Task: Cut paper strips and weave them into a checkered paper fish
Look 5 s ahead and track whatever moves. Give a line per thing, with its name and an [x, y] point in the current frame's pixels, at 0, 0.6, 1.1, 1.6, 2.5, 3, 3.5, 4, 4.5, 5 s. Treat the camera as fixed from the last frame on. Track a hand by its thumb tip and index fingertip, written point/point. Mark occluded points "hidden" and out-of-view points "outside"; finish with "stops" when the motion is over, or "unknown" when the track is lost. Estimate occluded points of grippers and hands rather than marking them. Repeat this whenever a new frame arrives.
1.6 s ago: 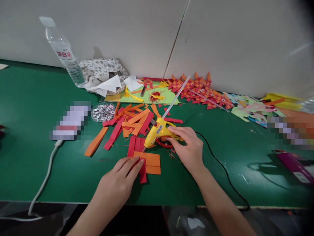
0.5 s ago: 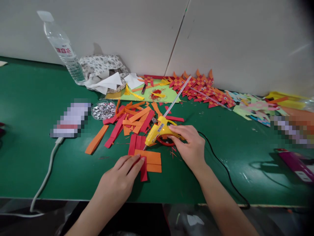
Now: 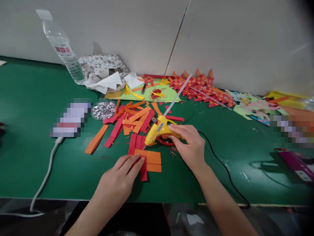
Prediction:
yellow hot glue gun: [160, 128] [160, 128] [160, 127] [159, 128] [158, 129] [159, 129] [160, 127] [160, 128] [171, 121] [174, 122]
right hand: [172, 133]/[168, 128] [170, 134]/[167, 127] [170, 134]/[168, 126] [168, 135]/[167, 127] [167, 136]/[165, 129] [167, 135]/[165, 128] [167, 135]/[166, 127] [167, 136]/[167, 127] [172, 130]/[177, 122] [161, 148]/[151, 144]

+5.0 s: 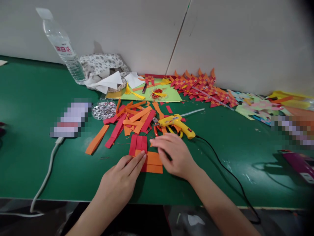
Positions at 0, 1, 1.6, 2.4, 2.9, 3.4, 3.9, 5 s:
yellow hot glue gun: [177, 123] [177, 123] [177, 123] [177, 123] [175, 122] [168, 127] [162, 131] [164, 130]
red and orange woven paper piece: [145, 156] [143, 154] [144, 154] [144, 153] [142, 150] stops
left hand: [133, 169]/[144, 157] [132, 170]/[145, 158] [135, 170]/[144, 159] [146, 175]/[146, 161] [140, 170]/[142, 157] stops
right hand: [163, 149]/[153, 145] [155, 158]/[142, 150] [152, 161]/[156, 156] [160, 155]/[156, 160] [175, 130]/[183, 120] [173, 136]/[181, 124] [169, 138]/[172, 129] [173, 137]/[175, 129]

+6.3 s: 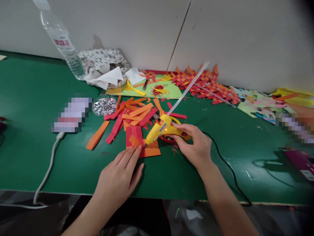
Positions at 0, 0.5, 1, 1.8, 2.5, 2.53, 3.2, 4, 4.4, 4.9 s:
yellow hot glue gun: [163, 127] [164, 125] [164, 125] [164, 125] [164, 126] [164, 126] [163, 126] [160, 127] [177, 118] [175, 121]
right hand: [172, 134]/[176, 127] [170, 136]/[173, 125] [175, 134]/[174, 132] [176, 134]/[174, 134] [179, 135]/[175, 140] [179, 135]/[175, 140] [177, 136]/[174, 142] [176, 136]/[173, 142] [178, 128]/[187, 131] [178, 129]/[186, 131]

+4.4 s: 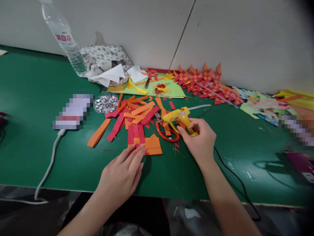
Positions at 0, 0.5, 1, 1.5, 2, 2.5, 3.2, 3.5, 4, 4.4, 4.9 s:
yellow hot glue gun: [180, 117] [177, 120] [179, 119] [177, 119] [178, 119] [165, 115] [152, 131] [161, 132] [178, 130] [183, 129] [181, 130]
red and orange woven paper piece: [143, 143] [143, 143] [143, 142] [143, 142] [144, 143] [132, 143] [132, 143] [132, 143] [132, 143] [132, 143] [137, 146]
left hand: [141, 164]/[146, 149] [146, 163]/[149, 147] [146, 160]/[149, 147] [137, 157]/[147, 147] [138, 156]/[147, 148] [162, 141]/[165, 134] [158, 138]/[164, 140] [166, 141]/[169, 139] [165, 167]/[164, 141] [131, 142]/[129, 126] [131, 143]/[133, 139]
right hand: [180, 127]/[190, 130] [180, 129]/[188, 130] [181, 128]/[190, 130] [180, 129]/[189, 131] [181, 128]/[190, 132] [167, 135]/[175, 145] [195, 122]/[194, 125] [198, 125]/[185, 130] [184, 131]/[182, 126] [190, 128]/[186, 127] [189, 129]/[186, 127]

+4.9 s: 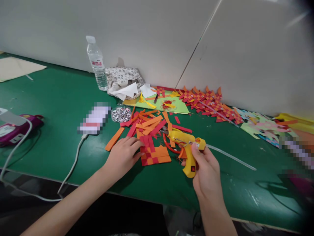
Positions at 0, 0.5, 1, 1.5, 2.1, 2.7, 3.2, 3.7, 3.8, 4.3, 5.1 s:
yellow hot glue gun: [186, 144] [175, 146] [170, 147] [163, 146] [164, 146] [170, 143] [176, 142] [176, 142] [176, 142] [176, 142] [189, 141]
red and orange woven paper piece: [153, 153] [149, 152] [146, 152] [145, 152] [146, 152] [147, 149] [150, 150] [151, 150] stops
left hand: [141, 151]/[143, 147] [139, 167]/[146, 160] [139, 168]/[146, 161] [139, 167]/[145, 161] [139, 167]/[146, 160] [137, 164]/[143, 150] [141, 164]/[147, 153] [140, 165]/[147, 154] [141, 165]/[147, 154] [140, 163]/[144, 157] [146, 132]/[143, 135]
right hand: [193, 143]/[190, 141] [178, 147]/[178, 143] [172, 150]/[176, 143] [165, 150]/[170, 143] [165, 149]/[169, 142] [172, 145]/[176, 138] [181, 142]/[182, 139] [179, 142]/[181, 140] [179, 142]/[181, 139] [180, 143]/[181, 139] [192, 140]/[191, 139]

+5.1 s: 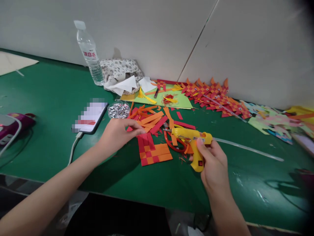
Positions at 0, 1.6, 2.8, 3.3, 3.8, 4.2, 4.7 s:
yellow hot glue gun: [193, 140] [188, 120] [200, 118] [202, 122] stops
red and orange woven paper piece: [152, 151] [159, 152] [135, 105] [153, 117] [158, 122] [151, 127] [151, 129]
left hand: [144, 130]/[141, 133] [159, 159]/[163, 150] [122, 98]/[119, 95] [145, 118]/[135, 116] [125, 99]/[117, 101] [134, 106]/[131, 105] [144, 115]/[141, 114]
right hand: [197, 138]/[195, 137] [194, 114]/[192, 123] [196, 123]/[203, 123] [164, 119]/[165, 115] [161, 128]/[166, 118] [156, 133]/[160, 120] [155, 136]/[159, 120]

